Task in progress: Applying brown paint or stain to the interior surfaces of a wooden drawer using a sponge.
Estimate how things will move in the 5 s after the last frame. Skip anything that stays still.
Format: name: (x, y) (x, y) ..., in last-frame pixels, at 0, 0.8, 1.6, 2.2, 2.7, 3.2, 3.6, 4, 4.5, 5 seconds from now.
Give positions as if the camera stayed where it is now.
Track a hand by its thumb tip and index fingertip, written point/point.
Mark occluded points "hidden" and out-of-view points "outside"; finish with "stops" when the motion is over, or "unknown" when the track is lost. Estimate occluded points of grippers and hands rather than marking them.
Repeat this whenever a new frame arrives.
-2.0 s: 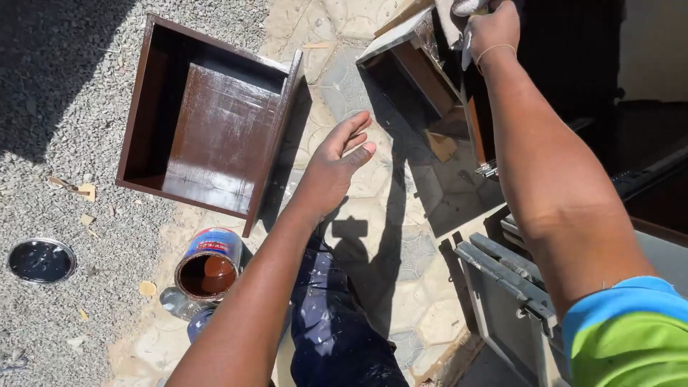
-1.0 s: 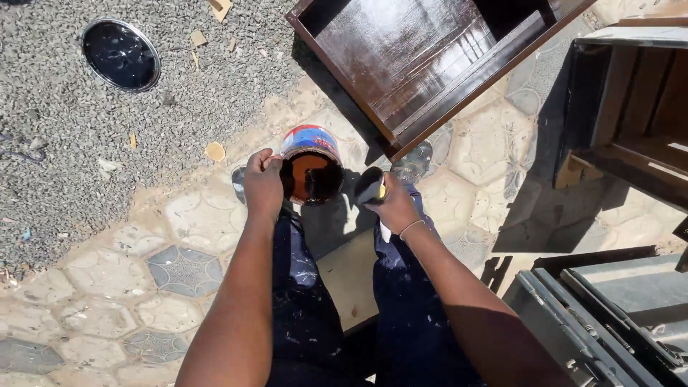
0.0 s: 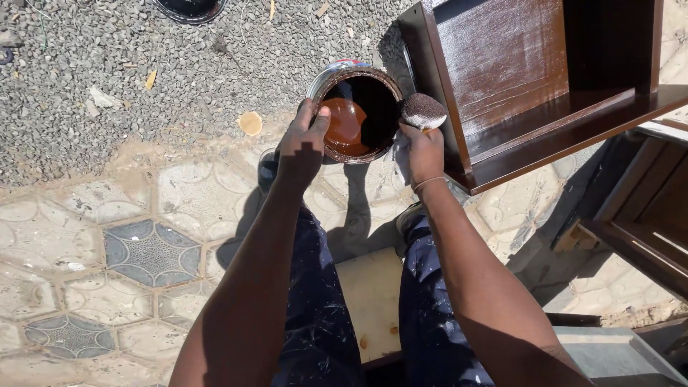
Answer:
cloth-wrapped sponge applicator: (423, 113) (358, 49) (333, 31) (342, 49) (333, 53) (404, 77) (594, 126) (548, 83) (436, 35) (423, 45)
open can of brown paint: (355, 112) (341, 37) stops
left hand: (326, 106)/(308, 98) (318, 110)/(304, 92) (314, 123)/(305, 104) (311, 119)/(301, 100) (315, 110)/(305, 86) (337, 127)/(333, 109) (495, 172)/(496, 169) (557, 119)/(555, 119) (543, 72)/(524, 73) (516, 92)/(509, 87)
right hand: (402, 124)/(398, 134) (363, 44)/(370, 33) (345, 18)/(336, 29) (355, 43)/(349, 42) (345, 46)/(340, 45) (405, 66)/(405, 63) (617, 127)/(591, 118) (555, 81)/(551, 70) (452, 39)/(440, 38) (434, 57)/(432, 44)

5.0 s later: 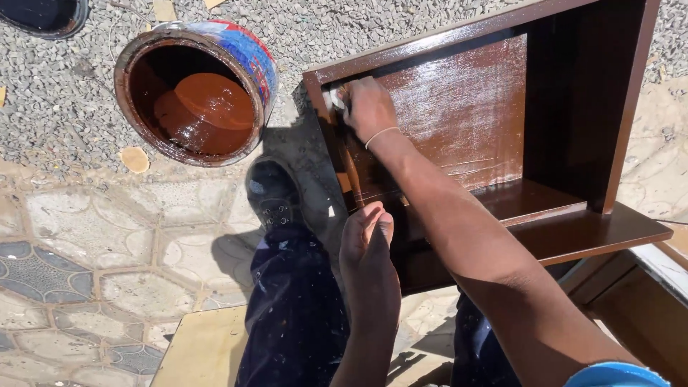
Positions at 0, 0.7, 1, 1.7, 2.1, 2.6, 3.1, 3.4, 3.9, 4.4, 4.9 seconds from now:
cloth-wrapped sponge applicator: (339, 99) (345, 88) (394, 75) (375, 188) (369, 87) (477, 58) (347, 137) (366, 180) (407, 103) (199, 120) (223, 62)
left hand: (379, 224)/(383, 206) (374, 214)/(365, 202) (369, 217)/(367, 202) (357, 208)/(353, 192) (387, 203)/(384, 179) (389, 212)/(387, 200) (362, 212)/(358, 201) (350, 213)/(344, 200) (308, 229)/(323, 204) (170, 254)/(195, 213) (136, 255)/(181, 216)
right hand: (351, 115)/(350, 100) (352, 103)/(341, 98) (391, 88)/(386, 87) (378, 213)/(382, 208) (367, 98)/(363, 91) (489, 52)/(498, 51) (355, 156)/(353, 137) (369, 201)/(373, 194) (415, 106)/(413, 94) (199, 122)/(207, 110) (237, 52)/(225, 42)

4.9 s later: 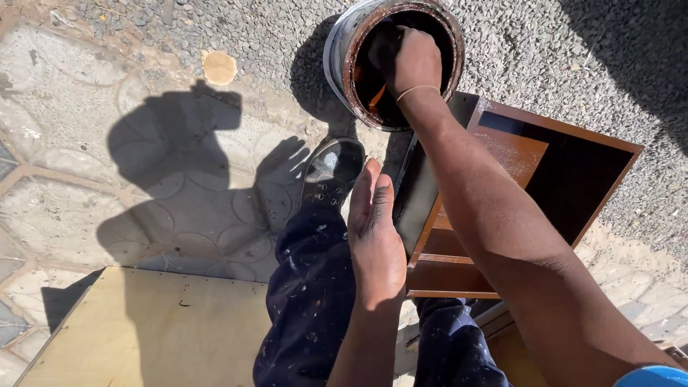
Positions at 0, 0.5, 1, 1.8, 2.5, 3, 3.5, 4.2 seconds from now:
cloth-wrapped sponge applicator: (385, 47) (383, 79) (388, 96) (493, 191) (501, 168) (504, 175) (474, 167) (530, 167)
left hand: (383, 180)/(374, 161) (369, 177)/(369, 163) (368, 179)/(376, 167) (448, 187)/(455, 183) (512, 229)/(497, 221) (537, 230)/(516, 220) (514, 212)/(508, 209) (503, 221)/(496, 221)
right hand: (411, 50)/(395, 34) (394, 60)/(400, 66) (402, 89)/(387, 96) (510, 179)/(497, 168) (504, 178)/(502, 168) (505, 189)/(506, 177) (472, 177)/(472, 162) (529, 173)/(542, 167)

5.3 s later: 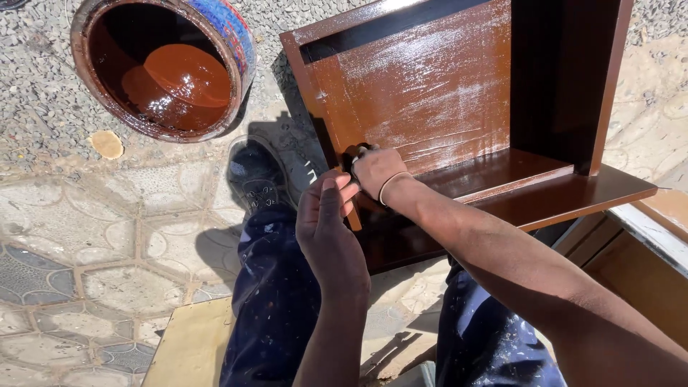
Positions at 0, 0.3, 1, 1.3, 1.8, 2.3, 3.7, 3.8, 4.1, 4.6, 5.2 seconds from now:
cloth-wrapped sponge applicator: (361, 159) (323, 69) (365, 156) (357, 143) (164, 56) (201, 41) (172, 108) (168, 110) (165, 108) (154, 85) (196, 48)
left hand: (331, 183)/(345, 175) (329, 191)/(340, 179) (294, 200)/(304, 184) (246, 207)/(264, 188) (154, 230)/(182, 194) (126, 234)/(158, 202) (132, 227)/(156, 204) (128, 227)/(157, 202) (135, 228)/(160, 203) (130, 230)/(155, 204) (126, 231)/(148, 208)
right hand: (366, 179)/(369, 171) (347, 87)/(320, 73) (373, 158)/(370, 152) (361, 125)/(366, 140) (185, 66)/(161, 43) (214, 34)/(223, 32) (151, 81)/(171, 89) (147, 84)/(168, 93) (156, 85)/(175, 93) (159, 73)/(159, 77) (179, 53)/(188, 15)

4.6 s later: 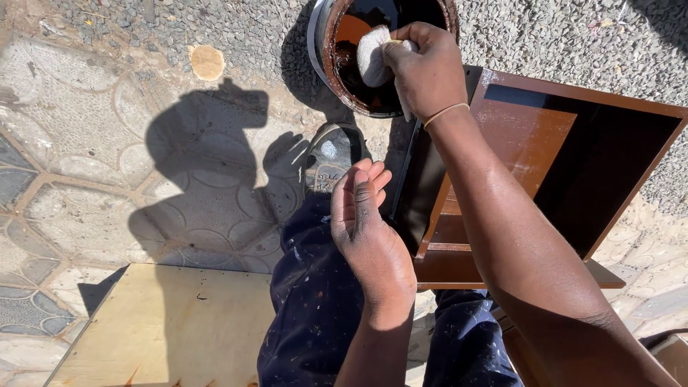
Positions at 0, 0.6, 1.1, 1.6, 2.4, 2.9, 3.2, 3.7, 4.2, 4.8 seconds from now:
cloth-wrapped sponge applicator: (375, 56) (377, 36) (369, 60) (365, 79) (561, 195) (526, 170) (517, 192) (560, 118) (497, 213) hidden
left hand: (358, 179)/(371, 163) (349, 177)/(367, 164) (330, 169)/(350, 152) (326, 169)/(342, 150) (554, 241)/(549, 241) (560, 242)/(547, 243) (576, 242)/(566, 244) (574, 242)/(565, 242) (599, 251)/(573, 251) (557, 227)/(550, 230)
right hand: (391, 51)/(386, 53) (363, 32)/(387, 8) (390, 51)/(384, 42) (370, 52)/(373, 65) (566, 197)/(566, 197) (543, 173)/(535, 170) (530, 197)/(518, 200) (559, 132)/(550, 126) (503, 226)/(498, 225) (566, 133)/(556, 127)

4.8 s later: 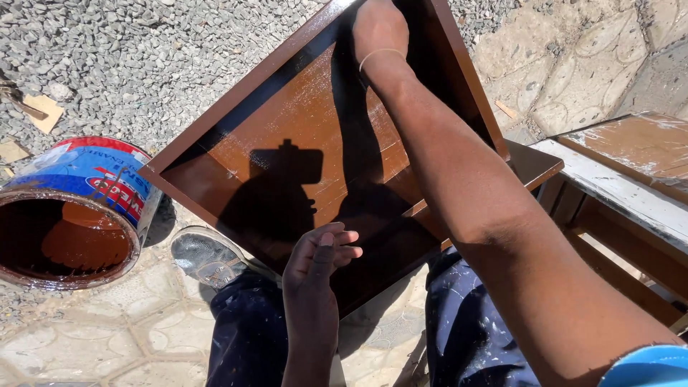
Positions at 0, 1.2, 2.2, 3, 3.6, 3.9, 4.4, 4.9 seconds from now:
cloth-wrapped sponge applicator: hidden (356, 184) (355, 186) (324, 183) (135, 277) (68, 220) (104, 167) (95, 239)
left hand: (325, 238)/(344, 228) (317, 242)/(335, 235) (236, 309)/(251, 305) (226, 311)/(243, 297) (157, 352)/(152, 325) outside/(118, 335) (91, 382)/(112, 330) (81, 380)/(99, 334)
right hand: (383, 25)/(370, 29) (365, 183)/(368, 178) (360, 181)/(368, 176) (326, 174)/(330, 175) (129, 269)/(127, 261) (71, 227)/(73, 212) (105, 161)/(111, 153) (80, 222)/(80, 231)

